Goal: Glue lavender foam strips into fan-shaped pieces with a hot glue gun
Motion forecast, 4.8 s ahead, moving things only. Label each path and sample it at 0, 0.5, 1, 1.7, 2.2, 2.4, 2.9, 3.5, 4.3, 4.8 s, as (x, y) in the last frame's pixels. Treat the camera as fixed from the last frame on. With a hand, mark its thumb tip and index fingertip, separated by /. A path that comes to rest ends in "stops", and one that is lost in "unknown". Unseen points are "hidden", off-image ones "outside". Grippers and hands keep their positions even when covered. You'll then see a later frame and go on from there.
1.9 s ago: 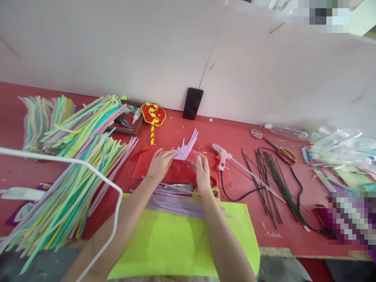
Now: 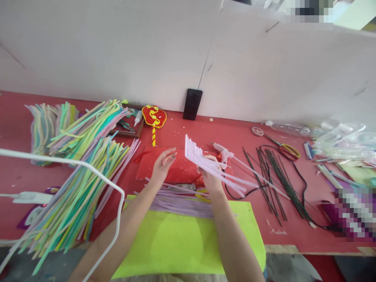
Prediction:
lavender fan-shaped strip piece: (197, 156) (186, 166) (184, 166) (185, 164) (187, 165) (187, 165) (187, 163) (196, 158) stops
left hand: (176, 157)/(174, 150) (171, 152)/(186, 163) (178, 159)/(180, 159) (182, 160)/(183, 160) (184, 162)/(183, 159) (186, 164)/(184, 160) (187, 168)/(187, 160) (181, 160)/(182, 158) (174, 155)/(181, 158) (184, 165)/(183, 165)
right hand: (204, 162)/(204, 159) (203, 171)/(197, 166) (197, 165)/(194, 164) (194, 161)/(194, 163) (195, 160)/(196, 165) (196, 161)/(196, 164) (197, 160)/(197, 164) (208, 157)/(208, 158) stops

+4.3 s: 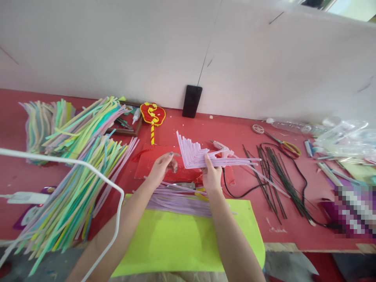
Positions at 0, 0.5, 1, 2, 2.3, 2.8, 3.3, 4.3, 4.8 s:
lavender fan-shaped strip piece: (194, 157) (194, 157) (192, 157) (185, 158) (179, 154) (184, 158) (195, 153) stops
left hand: (173, 154)/(180, 157) (183, 164)/(183, 163) (166, 151)/(166, 151) (183, 161)/(182, 158) (176, 156)/(175, 153) (183, 161)/(181, 158) (187, 167)/(185, 162) stops
right hand: (206, 155)/(207, 159) (205, 155)/(206, 159) (205, 156)/(205, 158) (195, 158)/(194, 161) (204, 155)/(197, 159) (195, 158)/(194, 163) (208, 155)/(207, 157) stops

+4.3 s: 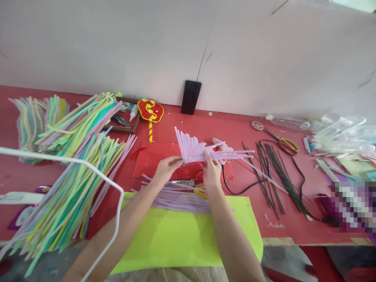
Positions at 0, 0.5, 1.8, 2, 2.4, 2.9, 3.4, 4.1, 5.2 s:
lavender fan-shaped strip piece: (193, 151) (192, 151) (184, 156) (182, 156) (181, 151) (181, 152) (181, 151) (180, 151) (179, 153)
left hand: (185, 161)/(184, 159) (184, 162)/(184, 160) (173, 152)/(171, 151) (171, 151)/(169, 151) (172, 149)/(169, 150) (165, 149)/(162, 148) (169, 150)/(171, 148) (168, 150)/(170, 163) (164, 148)/(166, 145)
right hand: (206, 152)/(205, 155) (204, 152)/(205, 155) (199, 155)/(198, 159) (201, 154)/(199, 157) (205, 152)/(204, 148) (208, 154)/(209, 147) (193, 159)/(189, 152) (187, 162)/(184, 161) (175, 186)/(174, 188)

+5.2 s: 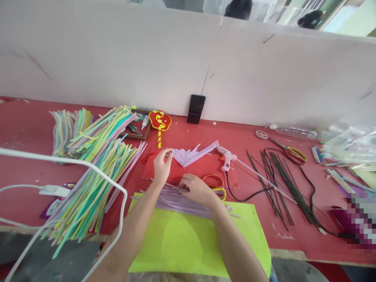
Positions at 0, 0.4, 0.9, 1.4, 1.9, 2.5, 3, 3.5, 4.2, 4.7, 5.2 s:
single lavender strip: hidden (196, 159) (190, 162) (185, 161) (180, 159) (195, 149) (194, 149) (184, 162) (185, 167) stops
left hand: (172, 153)/(173, 151) (175, 153)/(175, 150) (186, 160)/(186, 161) (179, 155)/(179, 158) (171, 151)/(172, 153) (173, 154)/(175, 154) (170, 152)/(170, 153) (181, 164)/(183, 162) (181, 168)/(184, 169) stops
right hand: (181, 189)/(180, 191) (199, 166)/(198, 166) (196, 167)/(194, 167) (195, 168)/(193, 168) (199, 165)/(196, 167) (209, 162)/(205, 161) (206, 162)/(203, 162) (195, 166)/(192, 167) (196, 167)/(192, 169) (195, 172)/(192, 170) (191, 170)/(188, 171)

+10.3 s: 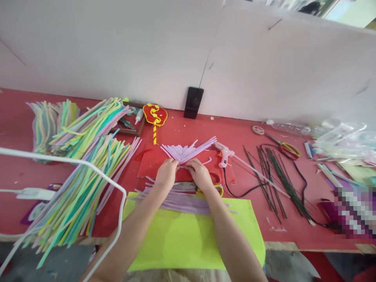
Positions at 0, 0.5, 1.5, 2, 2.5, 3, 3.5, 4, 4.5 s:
left hand: (178, 167)/(179, 168) (176, 165)/(178, 164) (176, 166)/(177, 154) (178, 168)/(179, 157) (179, 170)/(181, 159) (177, 167)/(179, 156) (174, 165)/(172, 153) (169, 165)/(172, 157) (177, 167)/(179, 166)
right hand: (189, 166)/(184, 168) (188, 166)/(185, 168) (189, 164)/(185, 166) (190, 163)/(186, 164) (190, 162)/(186, 162) (187, 164)/(182, 160) (188, 163)/(182, 160) (188, 163)/(182, 160) (188, 164)/(184, 163)

